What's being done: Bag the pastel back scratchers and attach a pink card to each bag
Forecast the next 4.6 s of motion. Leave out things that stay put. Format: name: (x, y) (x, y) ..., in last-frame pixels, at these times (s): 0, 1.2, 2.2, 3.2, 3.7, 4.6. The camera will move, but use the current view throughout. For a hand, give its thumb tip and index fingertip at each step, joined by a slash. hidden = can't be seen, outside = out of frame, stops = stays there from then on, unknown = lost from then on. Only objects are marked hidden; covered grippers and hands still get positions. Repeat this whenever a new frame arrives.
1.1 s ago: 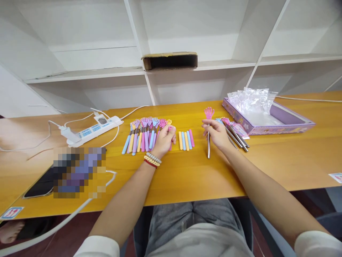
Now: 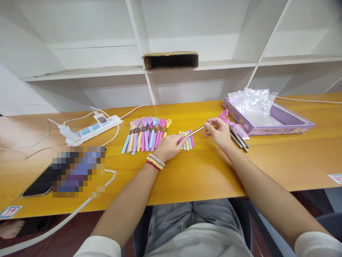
pink back scratcher with metal shaft: (207, 126) (203, 127) (201, 136) (197, 137) (198, 137) (199, 142)
pink handle grip: (180, 141) (174, 138) (171, 137) (167, 135) (170, 138) (174, 143)
left hand: (186, 140)/(186, 140) (180, 138)/(181, 135) (176, 139)/(176, 137) (175, 135)/(164, 140) (177, 139)/(168, 143) (182, 142)/(171, 147)
right hand: (206, 124)/(208, 122) (213, 119)/(213, 115) (204, 133)/(206, 136) (199, 137)/(201, 142) (201, 133)/(211, 141) (200, 132)/(206, 141)

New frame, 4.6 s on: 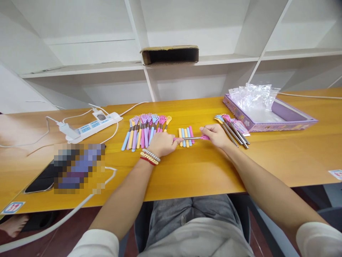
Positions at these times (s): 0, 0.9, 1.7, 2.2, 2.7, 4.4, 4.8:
pink back scratcher with metal shaft: (199, 138) (197, 141) (195, 141) (196, 140) (178, 116) (164, 124) (164, 124)
pink handle grip: (174, 140) (180, 142) (180, 142) (183, 142) (166, 127) (163, 142) hidden
pink back scratcher with metal shaft: (236, 130) (236, 130) (236, 130) (236, 130) (236, 130) hidden (231, 119)
left hand: (182, 139)/(171, 144) (187, 141)/(173, 144) (180, 142)/(174, 144) (184, 142)/(179, 141) (171, 127)/(170, 124) (163, 129)/(162, 127) (176, 138)/(176, 136)
right hand: (200, 129)/(206, 138) (194, 132)/(202, 141) (193, 142)/(197, 146) (196, 139)/(200, 142) (212, 115)/(205, 120) unknown

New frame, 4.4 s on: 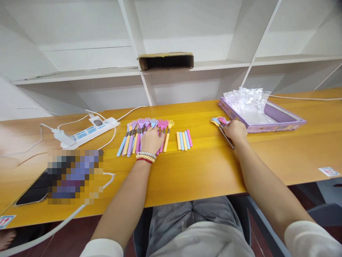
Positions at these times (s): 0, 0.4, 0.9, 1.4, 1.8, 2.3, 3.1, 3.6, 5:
pink back scratcher with metal shaft: hidden (227, 121) (203, 133) (199, 138) (202, 136) (201, 135) (201, 136) (212, 132) (207, 128)
pink handle grip: (190, 138) (190, 138) (190, 138) (191, 137) (194, 135) (189, 137) (181, 140) (167, 140) (178, 142)
left hand: (162, 133)/(160, 132) (175, 141)/(174, 139) (176, 142)/(175, 141) (177, 142)/(176, 141) (175, 142)/(173, 140) (175, 141)/(175, 139) (182, 139)/(181, 132) (166, 124)/(171, 130) (184, 141)/(179, 146)

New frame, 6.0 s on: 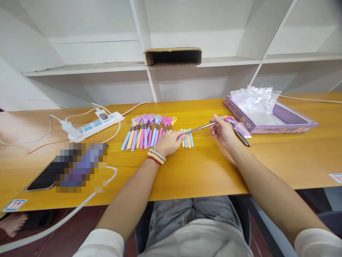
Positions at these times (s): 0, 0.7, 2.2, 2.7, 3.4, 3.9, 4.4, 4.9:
pink back scratcher with metal shaft: (208, 126) (207, 128) (203, 130) (204, 126) (204, 131) (205, 134) (202, 136) (199, 138)
left hand: (185, 136)/(184, 138) (184, 138)/(181, 141) (182, 140)/(177, 143) (180, 135)/(176, 136) (178, 138)/(177, 134) (180, 141)/(180, 138) (186, 143)/(185, 141) (178, 141)/(178, 137)
right hand: (215, 115)/(212, 122) (216, 117)/(217, 122) (205, 127)/(208, 131) (214, 119)/(215, 124) (212, 126)/(212, 130) (211, 132)/(211, 132) (205, 135)/(205, 135) (204, 140)/(198, 137)

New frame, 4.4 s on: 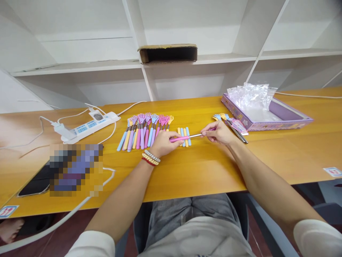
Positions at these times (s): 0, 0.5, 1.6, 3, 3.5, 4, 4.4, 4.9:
pink back scratcher with metal shaft: (199, 135) (196, 136) (196, 137) (146, 124) stops
pink handle grip: (178, 139) (171, 137) (178, 139) hidden hidden (142, 142) stops
blue back scratcher with metal shaft: hidden hidden hidden (227, 126) (227, 126) (226, 127) (226, 127) (223, 121)
left hand: (183, 142)/(182, 140) (175, 140)/(175, 137) (183, 143)/(181, 141) (157, 128)/(152, 133) (159, 131)/(154, 131) (173, 132)/(171, 129) (178, 137)/(178, 135) (181, 141)/(181, 134)
right hand: (202, 134)/(202, 133) (201, 138)/(195, 136) (198, 138)/(196, 138) (212, 120)/(200, 122) (203, 126)/(200, 128) (220, 127)/(221, 124) (222, 129)/(224, 125) (221, 122)/(221, 120)

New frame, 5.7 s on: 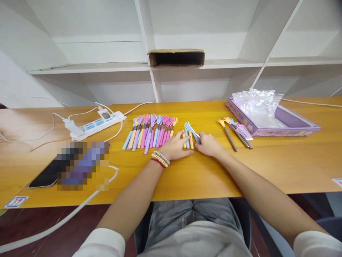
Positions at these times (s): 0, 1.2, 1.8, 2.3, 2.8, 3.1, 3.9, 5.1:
blue back scratcher with metal shaft: (200, 141) (216, 130) (213, 127) (215, 127) (215, 128) (214, 129) (211, 129) (201, 132)
blue handle grip: (196, 138) (185, 134) (184, 139) (183, 136) (182, 135) (182, 137) (180, 137) (172, 133)
left hand: (192, 153)/(192, 138) (188, 136)/(189, 132) (191, 139)/(192, 134) (189, 137)/(189, 134) (188, 136)/(187, 131) (188, 138)/(188, 132) (187, 138)/(189, 134) (175, 135)/(175, 132)
right hand: (197, 143)/(199, 140) (215, 118)/(210, 134) (213, 119)/(206, 128) (217, 118)/(207, 127) (212, 125)/(206, 128) (210, 126)/(206, 130) (210, 125)/(206, 131) (207, 133)/(207, 133)

